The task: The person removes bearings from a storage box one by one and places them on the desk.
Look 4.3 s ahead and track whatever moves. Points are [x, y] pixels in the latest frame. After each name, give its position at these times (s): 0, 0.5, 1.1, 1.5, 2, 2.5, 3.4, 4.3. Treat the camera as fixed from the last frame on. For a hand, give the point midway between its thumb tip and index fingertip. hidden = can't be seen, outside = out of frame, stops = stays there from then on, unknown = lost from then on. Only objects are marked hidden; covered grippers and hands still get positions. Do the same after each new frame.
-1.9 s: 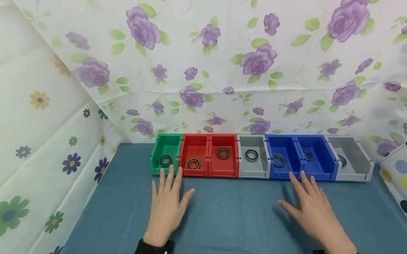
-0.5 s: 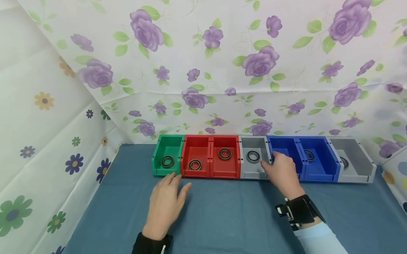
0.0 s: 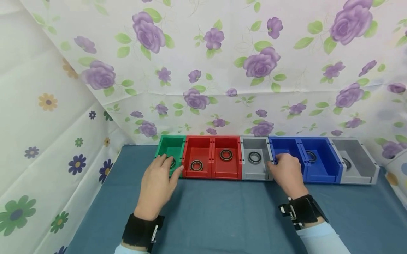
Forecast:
black and silver ball bearing: [171, 163] hidden hidden hidden hidden hidden [168, 149] [168, 166]
left hand: [176, 162] [174, 146] [175, 153] [176, 156] [175, 163] unknown

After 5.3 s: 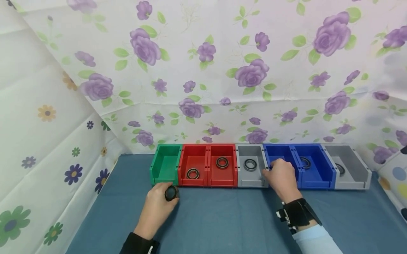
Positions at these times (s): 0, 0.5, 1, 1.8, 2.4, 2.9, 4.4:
left hand: [175, 189] [173, 196] [173, 196] [174, 196] [183, 174] [197, 162] [199, 171]

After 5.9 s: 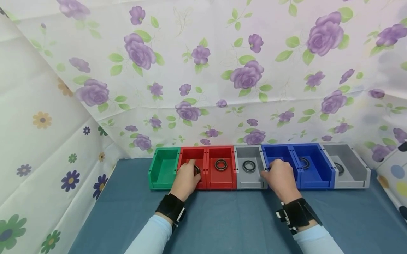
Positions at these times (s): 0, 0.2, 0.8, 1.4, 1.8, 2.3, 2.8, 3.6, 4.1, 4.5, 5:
black and silver ball bearing: [196, 170] [195, 169] [186, 165] [182, 164] [182, 174] [184, 187] [188, 200] [190, 203] [189, 203] [189, 203] hidden
left hand: [197, 166] [196, 164] [191, 159] [185, 160] [184, 170] [187, 184] [192, 196] [192, 200] [192, 200] [191, 200] [199, 177]

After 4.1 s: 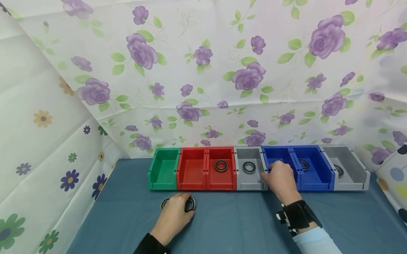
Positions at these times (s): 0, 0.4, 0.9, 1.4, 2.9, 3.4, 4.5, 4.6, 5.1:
left hand: [191, 201] [191, 200] [200, 178] [213, 164] [226, 162] [226, 166] [226, 171] [226, 171] [226, 164]

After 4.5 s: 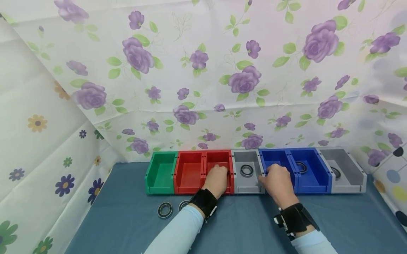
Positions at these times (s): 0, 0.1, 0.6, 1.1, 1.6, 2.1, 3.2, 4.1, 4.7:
black and silver ball bearing: hidden hidden [221, 165] [216, 166] [207, 180] [207, 199] [208, 209] stops
left hand: [224, 174] [224, 174] [224, 167] [218, 165] [210, 177] [210, 195] [210, 207] [210, 208] [203, 174]

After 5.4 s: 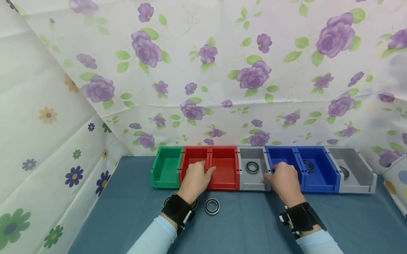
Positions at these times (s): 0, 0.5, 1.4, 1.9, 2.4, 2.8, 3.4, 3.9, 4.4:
black and silver ball bearing: [252, 167] [252, 167] [252, 167] [250, 169] [248, 170] [246, 171] [249, 172] [248, 175] [245, 188]
right hand: [263, 173] [263, 173] [242, 164] [242, 166] [242, 171] [243, 174] [241, 171] [239, 172] [237, 185]

